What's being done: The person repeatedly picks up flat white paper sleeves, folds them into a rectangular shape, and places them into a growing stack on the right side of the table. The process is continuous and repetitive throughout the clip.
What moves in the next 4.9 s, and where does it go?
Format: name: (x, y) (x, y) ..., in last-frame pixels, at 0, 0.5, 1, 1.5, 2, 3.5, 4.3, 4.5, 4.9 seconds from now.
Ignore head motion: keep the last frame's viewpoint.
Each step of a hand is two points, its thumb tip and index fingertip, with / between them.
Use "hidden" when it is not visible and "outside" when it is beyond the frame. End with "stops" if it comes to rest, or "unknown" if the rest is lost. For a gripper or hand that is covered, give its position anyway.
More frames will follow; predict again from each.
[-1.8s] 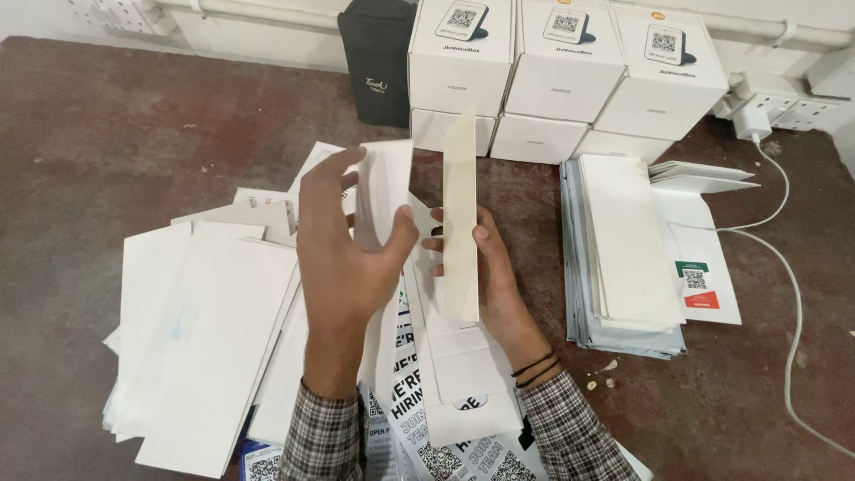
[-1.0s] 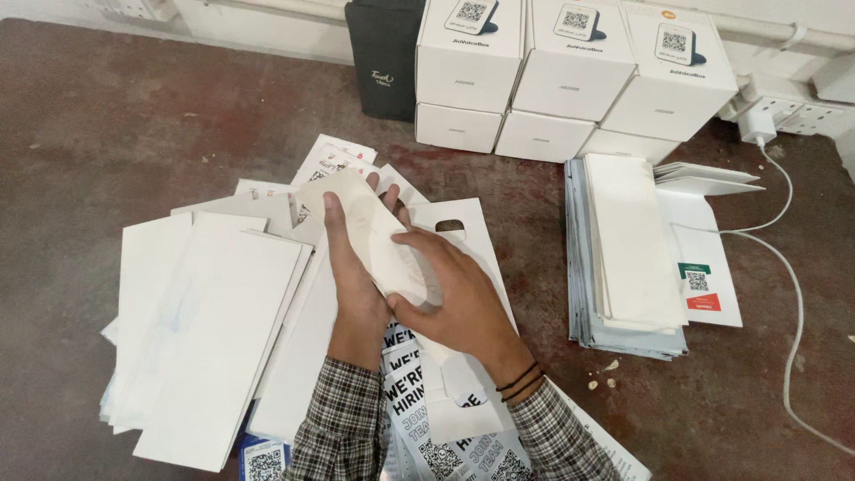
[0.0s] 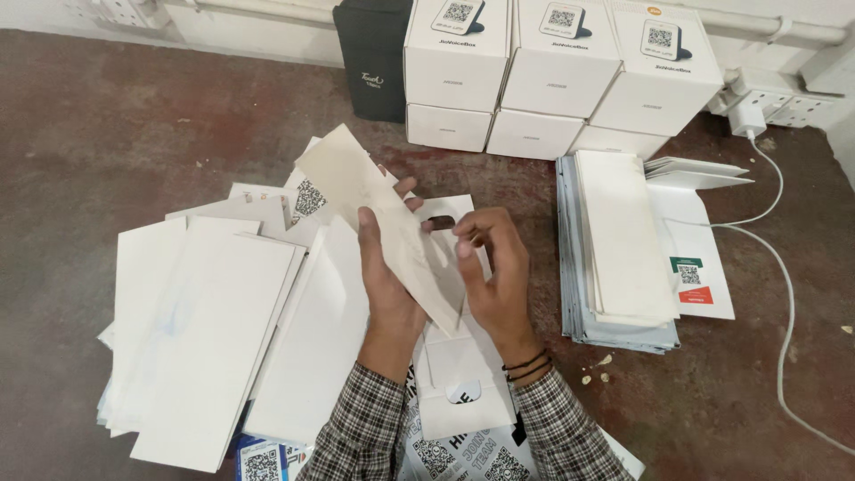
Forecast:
white paper sleeve: (378, 232) (496, 191) (497, 190) (484, 185) (534, 173) (628, 230) (617, 236) stops
white paper sleeve: (310, 334) (310, 334) (310, 334) (310, 334) (310, 334) (310, 334) (338, 327) (338, 328) (345, 303)
left hand: (357, 212)/(386, 177) (460, 226)/(451, 174) (457, 230)/(457, 204) (450, 225)/(448, 208) (454, 226)/(468, 207) (490, 272)/(494, 251) (386, 261)/(346, 224) (394, 270)/(351, 222) (397, 246)/(353, 189)
right hand: (459, 238)/(459, 230) (505, 233)/(515, 194) (500, 237)/(514, 186) (465, 243)/(530, 169) (482, 231)/(553, 163) (575, 221)/(620, 188) (420, 269)/(417, 255) stops

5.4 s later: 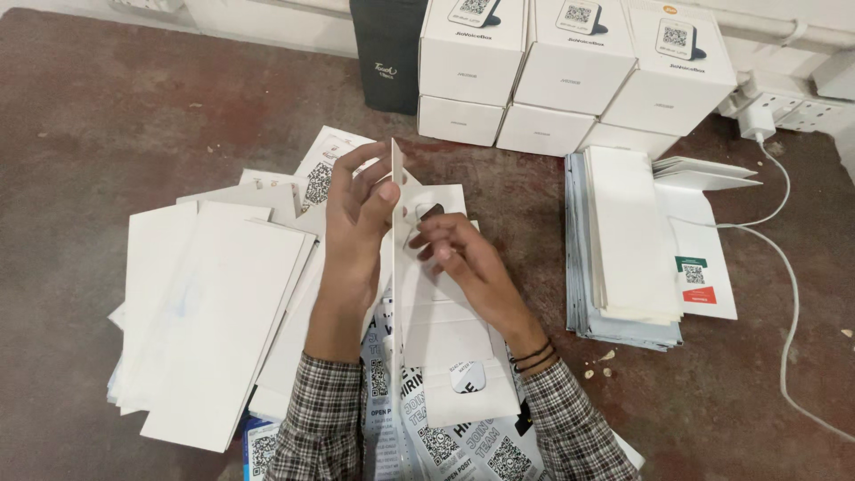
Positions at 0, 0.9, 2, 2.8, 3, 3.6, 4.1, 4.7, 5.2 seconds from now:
white paper sleeve: (397, 274) (481, 215) (460, 216) (482, 217) (501, 194) (513, 188) (490, 181) (623, 141) (669, 196)
white paper sleeve: (290, 341) (317, 307) (378, 243) (476, 230) (497, 208) hidden hidden hidden hidden
left hand: (392, 185)/(381, 150) (404, 238)/(366, 198) (409, 179)/(354, 122) (448, 214)/(451, 199) (452, 201)/(457, 196) (466, 215)/(474, 200) (456, 213)/(459, 202) (498, 243)/(499, 225) (506, 268)/(510, 260)
right hand: (438, 248)/(420, 233) (513, 210)/(464, 194) (486, 223)/(449, 200) (483, 212)/(504, 180) (479, 220)/(499, 178) (494, 225)/(523, 178) (491, 220)/(540, 173) (547, 203)/(651, 142) (629, 223)/(695, 164)

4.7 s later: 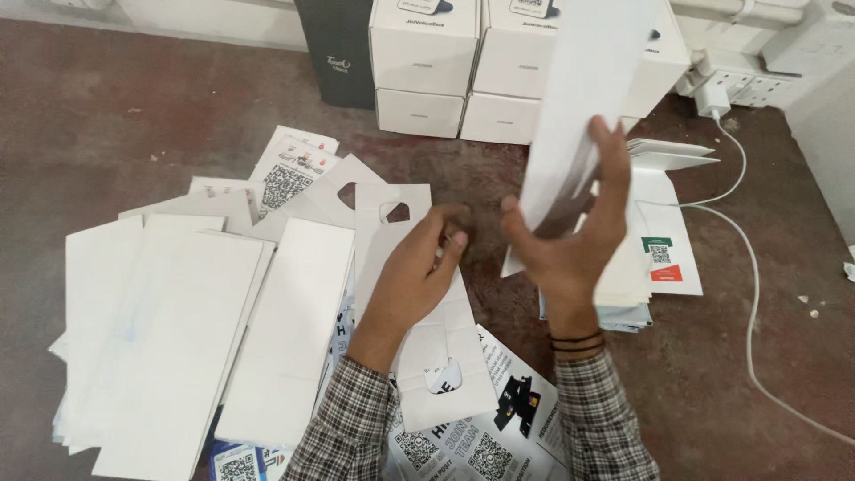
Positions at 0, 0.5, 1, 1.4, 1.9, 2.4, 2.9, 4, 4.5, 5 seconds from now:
white paper sleeve: (574, 127) (623, 179) (587, 214) stops
white paper sleeve: (286, 329) (286, 329) (286, 329) (286, 329) (286, 329) (286, 329) (305, 323) (287, 316) (287, 293) (388, 257)
left hand: (462, 237)/(462, 218) (473, 261)/(477, 252) (472, 262)/(478, 254) (473, 261)/(478, 252) (459, 272)/(463, 251) (341, 225)/(315, 189) (344, 260)/(288, 204) (303, 215)/(255, 188) (355, 222)/(323, 210) (361, 207)/(364, 188)
right hand: (507, 193)/(601, 126) (588, 208)/(646, 145) (557, 228)/(604, 192) (552, 210)/(604, 171) (441, 213)/(440, 197) (414, 234)/(414, 223) (406, 243)/(406, 236) (399, 242)/(399, 234) (359, 302)/(356, 238) (361, 290)/(369, 268)

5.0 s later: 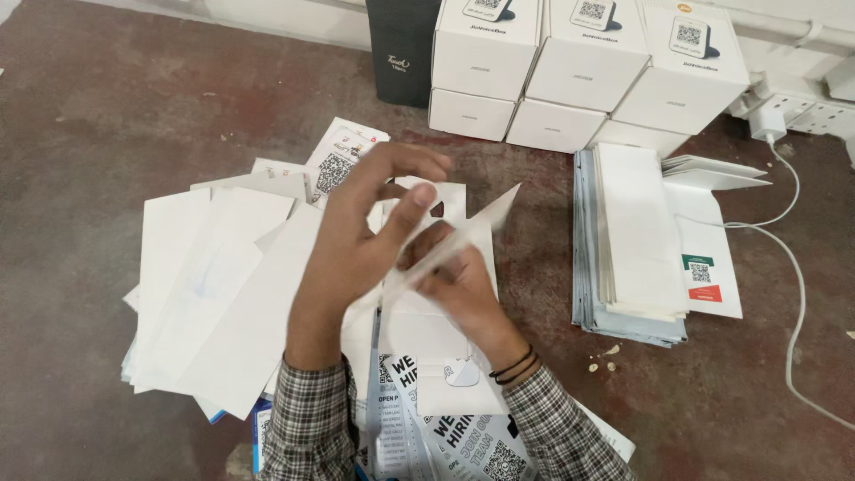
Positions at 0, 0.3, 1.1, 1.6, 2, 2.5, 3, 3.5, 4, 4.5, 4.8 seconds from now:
white paper sleeve: (438, 247) (506, 205) (482, 225) (497, 205) (400, 250) (404, 258) (429, 259) (527, 199) (556, 181) (542, 159) (551, 162)
white paper sleeve: hidden (336, 298) (389, 282) (403, 279) (392, 281) (414, 261) (425, 268) hidden hidden hidden hidden
left hand: (430, 192)/(433, 176) (361, 233)/(315, 196) (357, 161)/(395, 160) (339, 180)/(391, 167) (328, 182)/(356, 156) (296, 192)/(333, 195) (298, 183)/(350, 182) (408, 176)/(430, 178) (492, 224)/(500, 198) (481, 224)/(491, 202) (494, 243)/(501, 210)
right hand: (410, 275)/(416, 257) (515, 207)/(514, 182) (491, 216)/(486, 195) (509, 215)/(517, 170) (403, 260)/(401, 213) (512, 207)/(485, 212) (516, 204)/(511, 178) (499, 211)/(527, 183) (548, 211)/(585, 162) (498, 206)/(609, 153) (486, 216)/(599, 142)

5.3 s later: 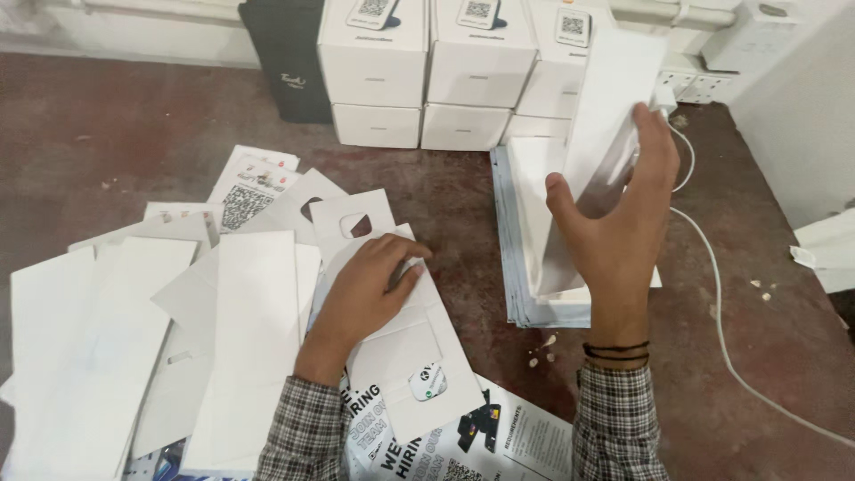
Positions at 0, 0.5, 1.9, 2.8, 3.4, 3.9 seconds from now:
white paper sleeve: (597, 154) (564, 204) (546, 215) stops
white paper sleeve: (248, 345) (248, 345) (248, 345) (272, 322) (309, 287) (394, 219)
left hand: (420, 270)/(424, 257) (421, 269)/(427, 255) (341, 236)/(336, 227) (272, 250)/(237, 205) (244, 196)/(229, 184) (311, 264)/(256, 232)
right hand: (550, 179)/(641, 112) (529, 210)/(584, 174) (379, 234)/(375, 225) (351, 272)/(336, 254) (323, 304)/(314, 260) (397, 227)/(398, 199)

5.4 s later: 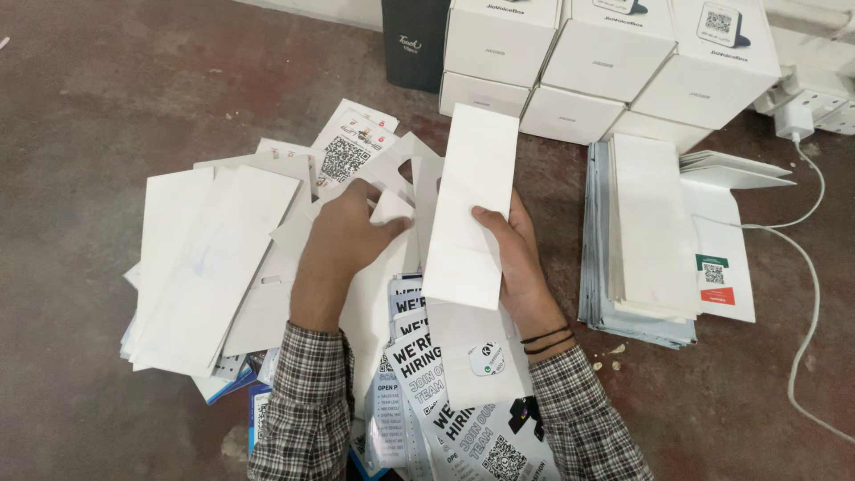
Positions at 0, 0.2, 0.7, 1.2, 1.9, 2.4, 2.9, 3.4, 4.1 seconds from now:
white paper sleeve: (470, 207) (473, 208) (455, 165) (411, 221) hidden hidden hidden hidden hidden
white paper sleeve: (371, 281) (363, 267) (422, 232) (405, 221) (450, 194) (467, 187) (543, 135) (524, 155) (644, 138)
left hand: (405, 219)/(377, 195) (359, 168)/(341, 168) (356, 164)/(359, 153) (340, 164)/(339, 150) (354, 160)/(369, 139) (384, 159)/(389, 140) (462, 203)/(473, 192) (468, 213)/(476, 192) (482, 235)/(497, 226)
right hand: (477, 210)/(477, 180) (479, 208)/(479, 178) (469, 221)/(455, 188) (430, 257)/(426, 207) (509, 221)/(499, 187) (519, 216)/(520, 192) (524, 195)/(532, 172) (506, 197)/(539, 157) (562, 176)/(705, 105)

